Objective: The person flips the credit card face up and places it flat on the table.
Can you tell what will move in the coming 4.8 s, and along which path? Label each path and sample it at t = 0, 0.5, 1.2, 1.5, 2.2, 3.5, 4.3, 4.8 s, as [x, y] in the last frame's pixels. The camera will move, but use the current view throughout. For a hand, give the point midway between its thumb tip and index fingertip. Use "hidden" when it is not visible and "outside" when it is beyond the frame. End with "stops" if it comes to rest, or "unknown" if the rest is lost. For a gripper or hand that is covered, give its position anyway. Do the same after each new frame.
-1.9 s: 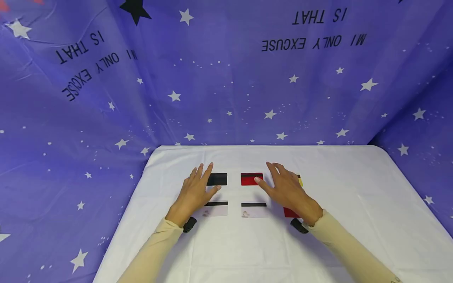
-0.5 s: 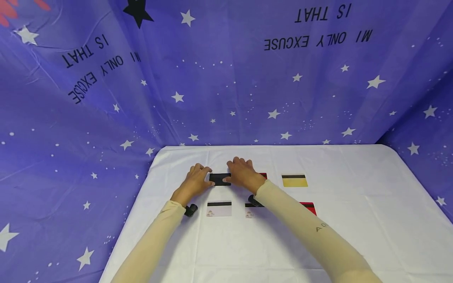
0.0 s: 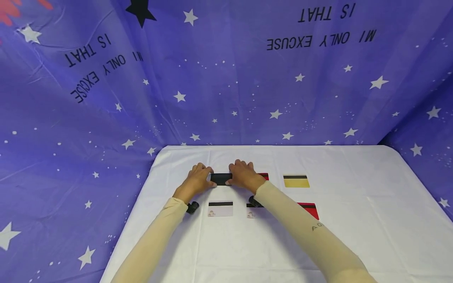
black credit card: [222, 179] [221, 179] [221, 180] [222, 179] [222, 179] [221, 179] [220, 174] [224, 168]
left hand: [213, 180] [213, 181] [214, 181] [214, 180] [216, 179] [217, 172] [216, 165] [217, 172]
right hand: [228, 180] [228, 181] [228, 181] [227, 181] [227, 180] [224, 182] [218, 178] [221, 173]

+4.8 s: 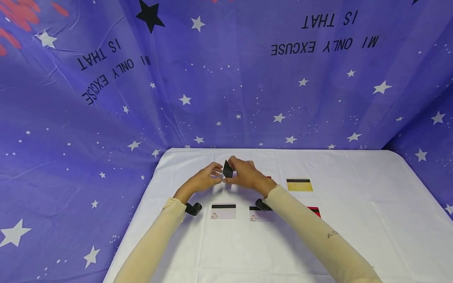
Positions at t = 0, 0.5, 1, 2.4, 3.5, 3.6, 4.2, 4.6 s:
black credit card: [227, 170] [225, 172] [226, 173] [223, 181] stops
left hand: [221, 174] [224, 178] [219, 178] [214, 184] stops
right hand: [225, 175] [222, 173] [225, 173] [228, 183] stops

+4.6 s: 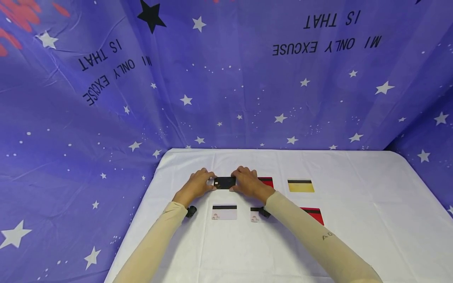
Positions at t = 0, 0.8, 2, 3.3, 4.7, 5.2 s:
left hand: [215, 184] [224, 177] [253, 185] [254, 184] [260, 175] [259, 168]
right hand: [229, 184] [242, 176] [269, 184] [269, 183] [261, 182] [259, 177]

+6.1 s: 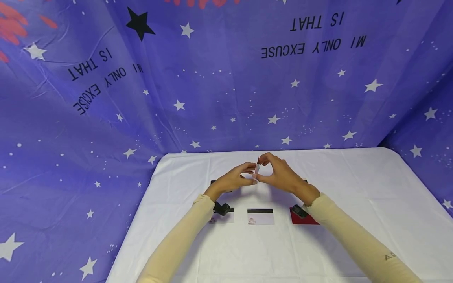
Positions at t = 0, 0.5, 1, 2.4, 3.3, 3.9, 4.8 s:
red VIP credit card: [257, 170] [259, 167] [260, 173] [255, 183] [255, 183] [251, 182] [251, 182]
left hand: [257, 174] [256, 174] [251, 178] [246, 186] [245, 186] [256, 181] [283, 182]
right hand: [255, 169] [259, 166] [264, 172] [262, 185] [262, 186] [277, 180] [303, 182]

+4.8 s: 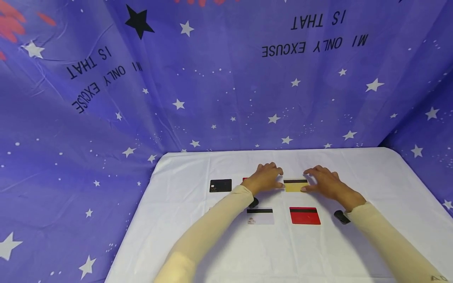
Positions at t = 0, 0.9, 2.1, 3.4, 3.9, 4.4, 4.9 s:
gold credit card: [296, 186] [297, 184] [297, 184] [298, 183] [296, 177] [299, 175] [300, 169]
left hand: [283, 182] [287, 186] [287, 186] [295, 178] [295, 173] [296, 166] [293, 171]
right hand: [303, 182] [302, 185] [301, 185] [302, 185] [297, 179] [296, 174] [298, 171]

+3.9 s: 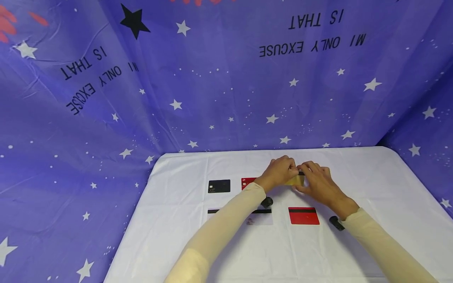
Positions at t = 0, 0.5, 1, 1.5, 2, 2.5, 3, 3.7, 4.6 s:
gold credit card: [294, 179] [297, 176] [298, 170] [298, 170] [298, 174] [297, 179] [297, 182] stops
left hand: [294, 173] [295, 166] [291, 171] [292, 175] [288, 178] [286, 182] stops
right hand: [296, 179] [295, 174] [297, 171] [298, 171] [303, 173] [301, 179] [300, 182] stops

